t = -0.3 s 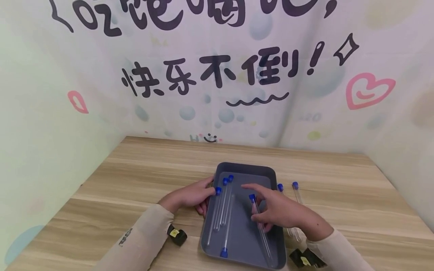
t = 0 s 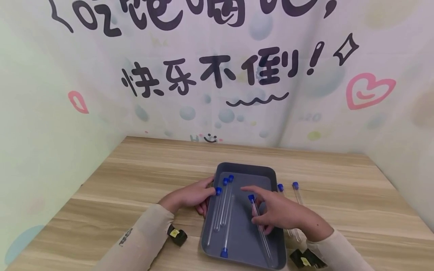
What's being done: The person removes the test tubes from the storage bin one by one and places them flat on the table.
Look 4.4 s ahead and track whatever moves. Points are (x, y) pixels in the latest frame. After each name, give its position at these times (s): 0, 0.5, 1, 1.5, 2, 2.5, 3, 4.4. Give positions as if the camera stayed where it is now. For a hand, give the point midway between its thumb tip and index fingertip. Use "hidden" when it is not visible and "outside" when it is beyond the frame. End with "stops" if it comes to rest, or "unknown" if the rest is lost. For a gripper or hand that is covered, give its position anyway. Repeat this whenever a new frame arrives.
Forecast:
clear test tube with blue cap: (260, 227) (261, 224) (261, 217) (263, 213) (266, 212) (273, 214) (288, 213) (310, 206)
right hand: (245, 203) (245, 197) (248, 188) (250, 183) (253, 184) (260, 184) (274, 184) (299, 177)

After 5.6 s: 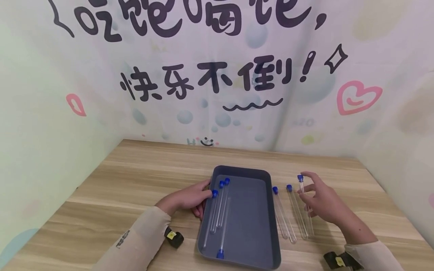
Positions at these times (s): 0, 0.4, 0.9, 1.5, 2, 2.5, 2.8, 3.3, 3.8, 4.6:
clear test tube with blue cap: (307, 207) (305, 209) (303, 211) (303, 215) stops
right hand: (298, 182) (298, 185) (296, 190) (295, 196) (295, 197) (295, 197) (296, 197) (296, 194) (295, 191) (289, 183)

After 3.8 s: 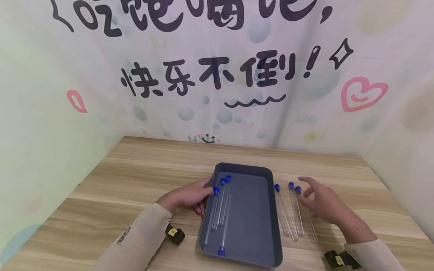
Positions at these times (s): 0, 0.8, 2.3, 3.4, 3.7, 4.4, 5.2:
right hand: (298, 189) (291, 182) (262, 184) (239, 181) (235, 181) (227, 179) (225, 186)

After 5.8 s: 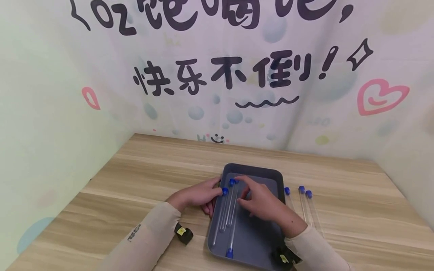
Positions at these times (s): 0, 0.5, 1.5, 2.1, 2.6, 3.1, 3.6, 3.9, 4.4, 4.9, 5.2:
right hand: (235, 189) (235, 194) (236, 199) (236, 201) (237, 199) stops

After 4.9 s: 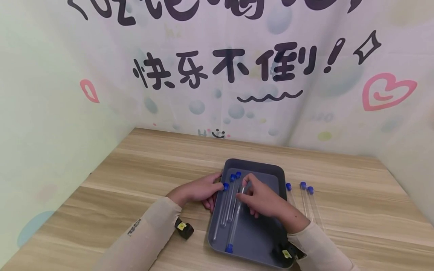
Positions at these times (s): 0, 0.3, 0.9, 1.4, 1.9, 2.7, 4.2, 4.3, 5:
clear test tube with blue cap: (236, 218) (236, 218) (237, 217) (238, 216) (238, 212) (245, 195) (285, 177) (288, 178) (292, 179)
right hand: (239, 192) (239, 192) (238, 193) (239, 196) (240, 192) (252, 178) (301, 174) (302, 175) (300, 179)

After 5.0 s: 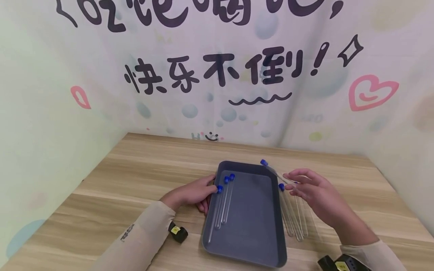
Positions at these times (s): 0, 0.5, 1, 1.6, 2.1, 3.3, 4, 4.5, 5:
clear test tube with blue cap: (283, 179) (288, 178) (286, 179) (286, 182) (287, 183) (287, 186) (281, 193) (284, 193) (287, 195)
right hand: (290, 179) (288, 181) (286, 184) (285, 188) (283, 189) (284, 190) (278, 195) stops

